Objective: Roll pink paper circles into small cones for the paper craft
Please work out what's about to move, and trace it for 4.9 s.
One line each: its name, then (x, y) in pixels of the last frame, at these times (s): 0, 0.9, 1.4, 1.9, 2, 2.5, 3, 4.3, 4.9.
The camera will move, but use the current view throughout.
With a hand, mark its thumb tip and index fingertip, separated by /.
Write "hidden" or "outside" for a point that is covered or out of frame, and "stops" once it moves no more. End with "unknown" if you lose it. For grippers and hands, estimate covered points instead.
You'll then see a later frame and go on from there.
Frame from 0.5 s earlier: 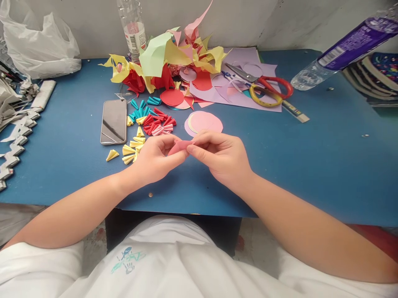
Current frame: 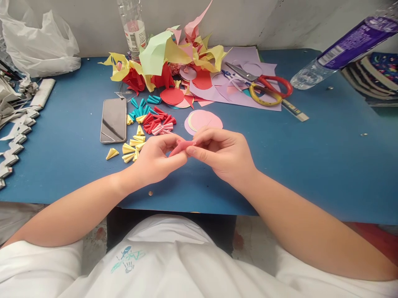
pink paper cone: (182, 147) (180, 146) (181, 145) (182, 146) (183, 146) (183, 144) (188, 139) (183, 143) (185, 142)
left hand: (191, 157)/(180, 158) (186, 154)/(175, 156) (183, 151)/(172, 156) (188, 152)/(182, 154) (189, 153)/(183, 154) (187, 152)/(173, 156) (186, 148)/(181, 149) (183, 150)/(173, 155) (179, 154)/(175, 149)
right hand: (181, 152)/(192, 149) (179, 148)/(186, 147) (185, 150)/(182, 143) (187, 147)/(188, 148) (185, 148)/(189, 147) (184, 148)/(183, 149) (183, 145)/(188, 145) (181, 151)/(189, 142) (194, 136)/(196, 140)

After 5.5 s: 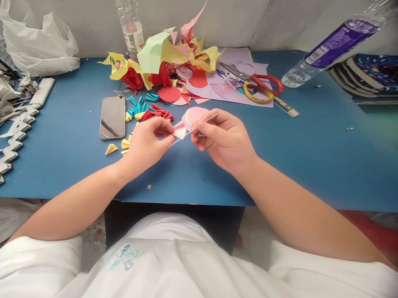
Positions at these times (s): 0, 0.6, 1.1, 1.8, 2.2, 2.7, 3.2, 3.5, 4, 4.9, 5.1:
pink paper cone: (180, 131) (189, 126) (183, 132) (181, 132) (180, 133) stops
thin white stick: (194, 129) (195, 128) (192, 128) (193, 129) (189, 133) (189, 132) (191, 136) (190, 136) (190, 135) (185, 139) (183, 140)
left hand: (178, 138)/(173, 136) (196, 140)/(183, 135) (192, 143)/(182, 121) (189, 145)/(178, 132) (185, 145)/(176, 131) (188, 145)/(179, 131) (192, 147)/(180, 141) (192, 147)/(178, 141) (190, 148)/(182, 146) (190, 144)/(185, 143) (189, 146)/(181, 147)
right hand: (192, 125)/(200, 129) (188, 123)/(198, 126) (184, 129)/(194, 131) (183, 133)/(195, 129) (181, 139)/(188, 127) (180, 141)/(188, 128) (181, 147)/(189, 126) (182, 142)/(185, 127) (181, 141)/(183, 123) (181, 141)/(186, 139) (179, 145)/(186, 140)

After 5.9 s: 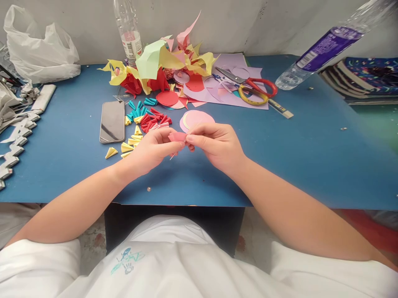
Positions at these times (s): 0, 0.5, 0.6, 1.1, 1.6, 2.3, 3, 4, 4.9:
left hand: (189, 148)/(176, 150) (190, 147)/(181, 146) (189, 145)/(182, 146) (189, 147)/(181, 148) (188, 145)/(177, 148) (189, 148)/(176, 151) (187, 148)/(179, 146) (185, 145)/(175, 148) (188, 148)/(184, 133)
right hand: (181, 139)/(186, 143) (179, 139)/(183, 143) (180, 139)/(184, 143) (180, 142)/(186, 144) (182, 137)/(182, 141) (180, 144)/(183, 146) (183, 139)/(181, 143) (182, 142)/(177, 140) (181, 143)/(183, 141)

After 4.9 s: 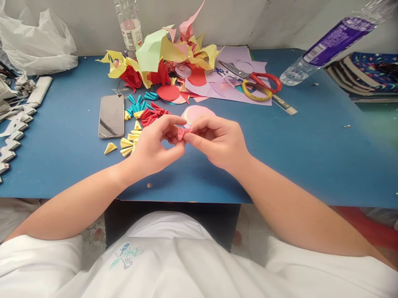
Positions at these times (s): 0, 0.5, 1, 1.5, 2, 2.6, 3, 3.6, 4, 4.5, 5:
pink paper cone: (182, 133) (182, 134) (185, 131) (185, 132) (187, 129) (187, 130) (187, 130) (187, 128) (186, 125) (187, 126) (189, 129)
left hand: (189, 144)/(185, 128) (186, 147)/(186, 127) (188, 144)/(184, 129) (190, 142)/(179, 140) (187, 138)/(182, 140) (189, 139)/(182, 142) (194, 142)/(183, 141) (185, 136)/(186, 135) (183, 133)/(187, 131) (182, 135)/(188, 134) (189, 137)/(190, 135)
right hand: (182, 138)/(184, 137) (179, 140)/(182, 139) (183, 138)/(183, 137) (182, 136)/(184, 139) (182, 136)/(185, 137) (182, 136)/(185, 138) (179, 139)/(181, 129) (184, 134)/(180, 127) (184, 130)/(180, 126) (181, 133)/(183, 128) (179, 144)/(190, 135)

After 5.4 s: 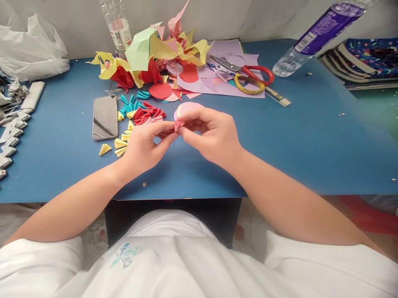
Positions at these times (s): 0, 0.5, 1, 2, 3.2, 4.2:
thin white stick: (175, 138) (174, 139) (175, 139) hidden (208, 107) hidden
pink paper circle: (191, 108) (191, 108) (191, 108) (191, 108) (191, 108) (199, 111)
right hand: (170, 132)/(174, 128) (171, 132)/(175, 130) (170, 133)/(177, 132) (166, 138)/(178, 135) (204, 115)/(203, 109) (190, 112)/(201, 91)

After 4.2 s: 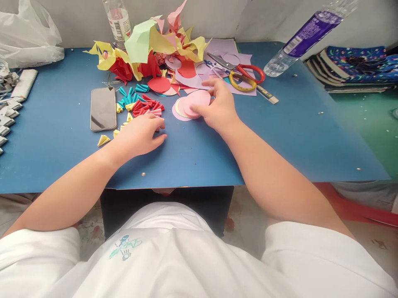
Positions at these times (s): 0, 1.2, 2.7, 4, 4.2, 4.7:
pink paper circle: (198, 103) (180, 125) (180, 128) (182, 126) (182, 132) (183, 141)
left hand: (164, 136)/(163, 132) (175, 142)/(176, 148) (172, 152)/(178, 146) (172, 145)/(176, 142) (172, 145)/(174, 149) (175, 156)/(170, 160)
right hand: (187, 106)/(198, 87) (188, 143)/(184, 145) (189, 143)/(183, 149) (189, 141)/(186, 147) (187, 150)/(182, 155) unknown

